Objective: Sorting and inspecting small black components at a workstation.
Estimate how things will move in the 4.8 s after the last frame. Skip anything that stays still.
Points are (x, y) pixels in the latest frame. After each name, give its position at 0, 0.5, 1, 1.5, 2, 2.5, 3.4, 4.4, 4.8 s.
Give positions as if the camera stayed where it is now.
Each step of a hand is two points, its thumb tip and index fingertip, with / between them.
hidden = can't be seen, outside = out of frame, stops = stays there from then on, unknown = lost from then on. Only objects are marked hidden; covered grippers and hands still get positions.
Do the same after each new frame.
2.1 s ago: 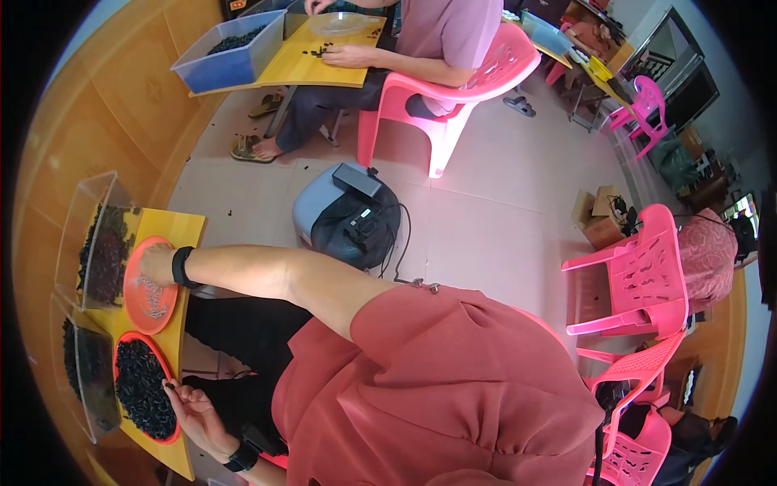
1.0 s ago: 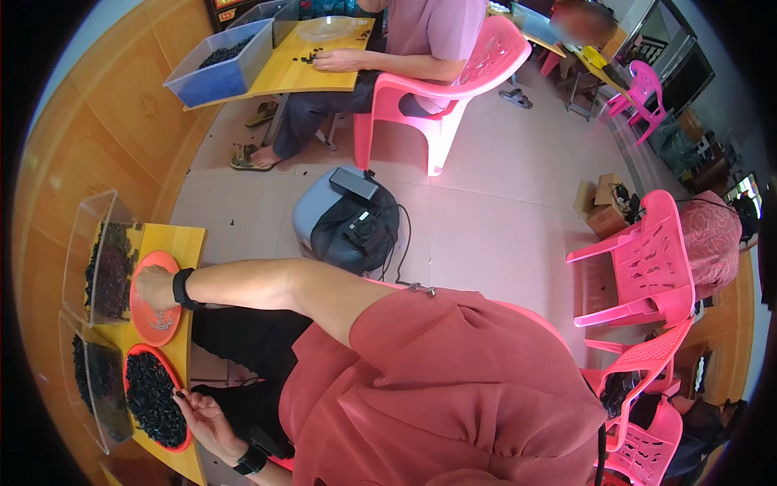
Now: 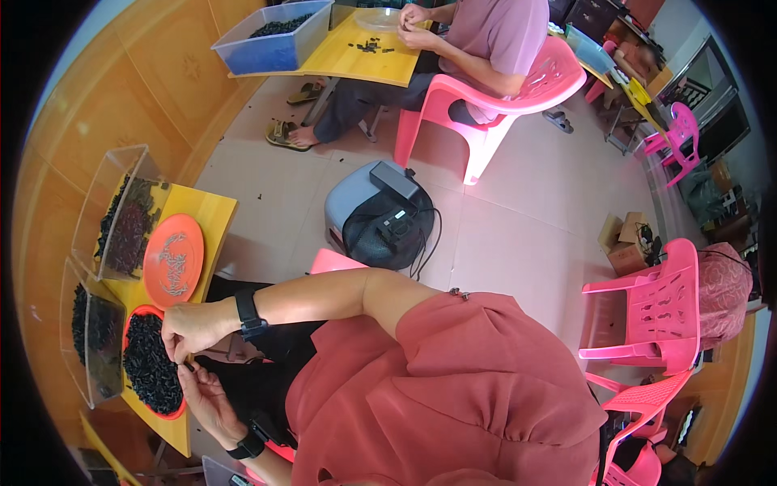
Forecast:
small black plastic cap: (187, 364) (185, 368) (191, 360) (197, 351) (195, 345) (192, 349) hidden (191, 353) (190, 349)
left hand: (179, 371)/(184, 360) (179, 374)/(182, 360) (181, 368)/(180, 362) (198, 354)/(201, 350) (198, 348)/(206, 344) (189, 353)/(197, 347) (195, 355)/(183, 343) (191, 358)/(168, 346) (191, 355)/(191, 343)
right hand: (181, 362)/(177, 359) (181, 369)/(178, 368) (177, 362)/(187, 355) (191, 345)/(199, 343) (191, 341)/(195, 340) (177, 318)/(174, 315) (180, 335)/(180, 337) (189, 348)/(184, 347) (190, 347)/(186, 345)

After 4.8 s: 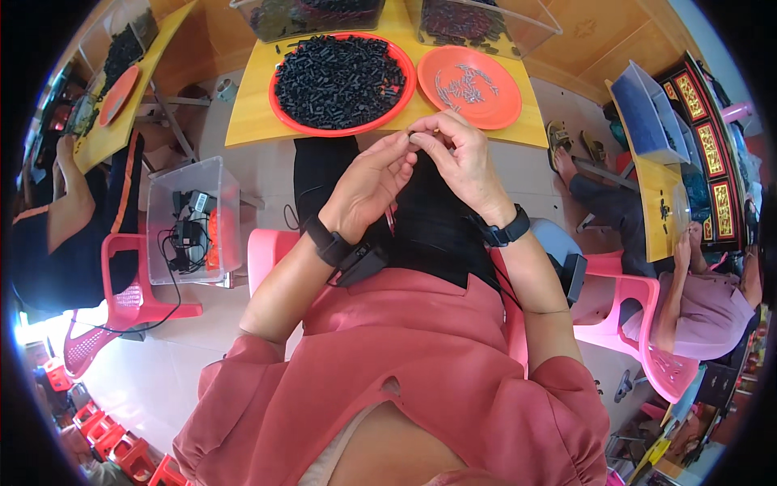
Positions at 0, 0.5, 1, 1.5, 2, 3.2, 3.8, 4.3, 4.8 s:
small black plastic cap: (410, 135) (377, 118) (377, 116) (392, 127) (393, 125) (398, 125) hidden hidden hidden
small black plastic sleeve: hidden hidden (394, 93) (399, 134) (399, 132) (402, 132) hidden hidden hidden
left hand: (401, 137)/(411, 133) (364, 117)/(372, 106) (366, 113)/(375, 106) (378, 124)/(392, 115) (382, 123)/(394, 109) (391, 123)/(404, 108) (411, 123)/(420, 116) (411, 122)/(420, 115) (392, 121)/(399, 106)
right hand: (419, 137)/(417, 131) (404, 78)/(409, 73) (394, 89)/(399, 87) (409, 128)/(399, 120) (404, 138)/(399, 115) (414, 135)/(428, 109) (432, 130)/(442, 101) (431, 124)/(436, 100) (418, 129)/(431, 109)

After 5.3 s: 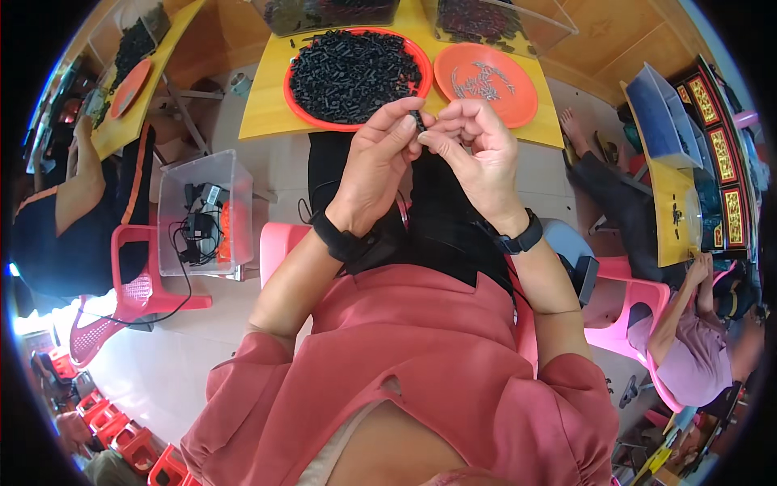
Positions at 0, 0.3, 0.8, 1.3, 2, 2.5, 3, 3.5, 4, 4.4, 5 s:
small black plastic cap: (416, 118) (414, 121) (418, 120) (417, 125) (419, 123) (419, 122) (420, 125) (428, 129) (440, 140) (450, 149) (453, 147)
small black plastic sleeve: (421, 126) (418, 127) (425, 127) (425, 131) (426, 128) (424, 127) (425, 129) (426, 120) (440, 134) (451, 144) (455, 145)
left hand: (408, 118)/(418, 100) (404, 118)/(411, 102) (409, 121)/(419, 107) (403, 120)/(413, 110) (409, 122)/(417, 107) (411, 124)/(416, 107) (409, 123)/(416, 108) (419, 125)/(439, 129) (436, 136)/(449, 151) (443, 144)/(453, 161) (423, 128)/(446, 149)
right hand: (431, 133)/(446, 122) (426, 136)/(446, 128) (434, 136)/(455, 126) (435, 136)/(454, 129) (431, 136)/(453, 128) (433, 133)/(459, 124) (429, 136)/(445, 118) (431, 140)/(437, 115) (445, 156)/(462, 130) (453, 161)/(479, 143) (453, 156)/(479, 148)

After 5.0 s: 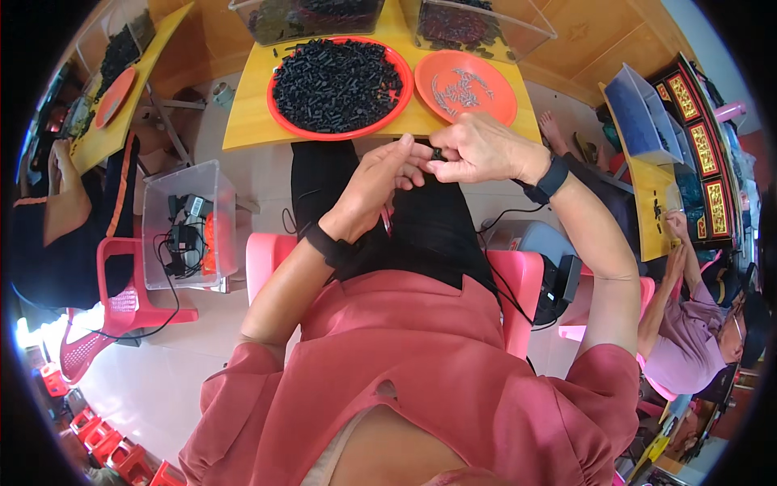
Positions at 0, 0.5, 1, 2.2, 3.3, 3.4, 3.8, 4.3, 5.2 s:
small black plastic cap: hidden hidden hidden hidden hidden (392, 94) (384, 127) (392, 133) (396, 130)
left hand: (407, 136)/(430, 156) (401, 132)/(423, 147) (406, 136)/(428, 151) (413, 147)/(429, 160) (394, 136)/(409, 142) (387, 129)/(402, 129) (373, 124)/(384, 121) (379, 128)/(392, 127) (389, 129)/(403, 120)
right hand: (437, 163)/(462, 154) (509, 59)/(484, 75) outside (422, 122)/(422, 119) (399, 97)/(403, 94) (394, 95)/(396, 94) (395, 130)/(398, 125) (469, 111)/(470, 106) (468, 108)/(468, 104)

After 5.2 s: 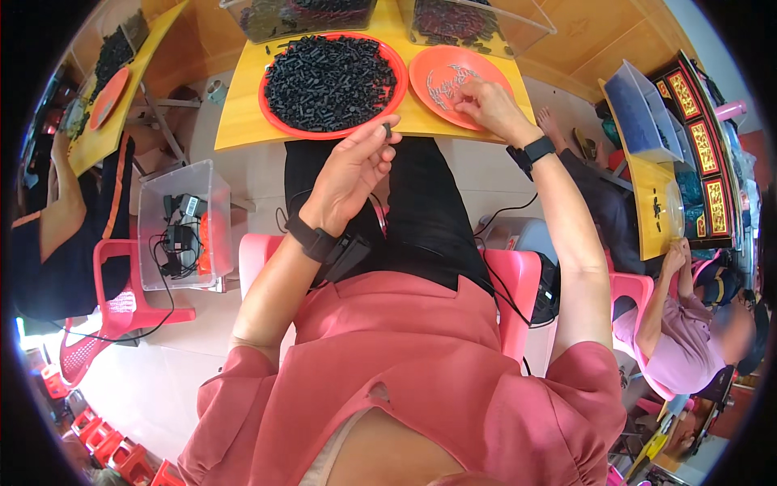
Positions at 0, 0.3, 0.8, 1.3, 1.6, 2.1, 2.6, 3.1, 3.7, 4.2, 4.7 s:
small black plastic cap: (387, 129) (390, 130) (399, 133) (401, 136) (405, 136) (372, 125) (305, 113) (318, 115) (348, 121) (358, 125) (365, 134)
small black plastic sleeve: hidden hidden hidden hidden hidden hidden hidden (367, 92) (357, 124) (365, 130) (369, 138)
tiny silver spring: hidden hidden (419, 121) (405, 134) hidden hidden hidden hidden hidden hidden hidden
left hand: (380, 128)/(395, 119) (381, 130)/(396, 118) (391, 135)/(399, 125) (393, 135)/(397, 129) (396, 137)/(400, 129) (363, 129)/(376, 118) (292, 119)/(301, 106) (304, 118)/(313, 106) (338, 122)/(350, 106) (346, 123)/(356, 112) (356, 128)/(367, 123)
right hand: (463, 105)/(463, 100) (455, 108)/(458, 104) (434, 127)/(439, 117) (420, 140)/(428, 132) (413, 144)/(420, 133) (381, 128)/(379, 123) (370, 90)/(366, 80) (366, 88)/(367, 86) (367, 129)/(376, 113) (372, 136)/(384, 113) (377, 144)/(401, 109)

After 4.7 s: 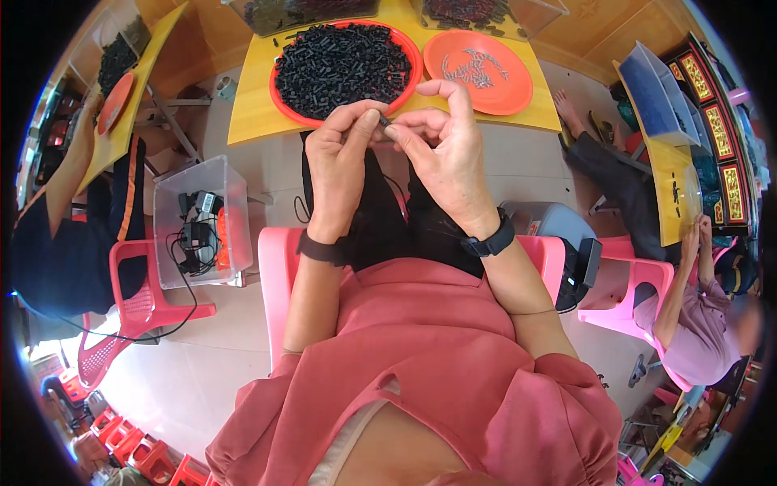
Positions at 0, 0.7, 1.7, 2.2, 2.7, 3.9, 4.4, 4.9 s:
small black plastic cap: (382, 119) (386, 121) (412, 133) (425, 140) (429, 144) hidden hidden hidden
small black plastic sleeve: (387, 124) (390, 125) (415, 132) (427, 136) (430, 140) hidden hidden hidden
left hand: (373, 114)/(384, 108) (376, 114)/(383, 104) (407, 130)/(414, 151) (413, 128)/(428, 147) (420, 134)/(431, 153) (403, 123)/(422, 138) (403, 118)/(421, 131) (380, 114)/(390, 104)
right hand: (396, 129)/(419, 93) (398, 133)/(401, 104) (420, 150)/(441, 126) (424, 158)/(444, 138) (431, 156)/(450, 139) (383, 55)/(385, 51) (353, 70)/(359, 64) (399, 110)/(394, 94)

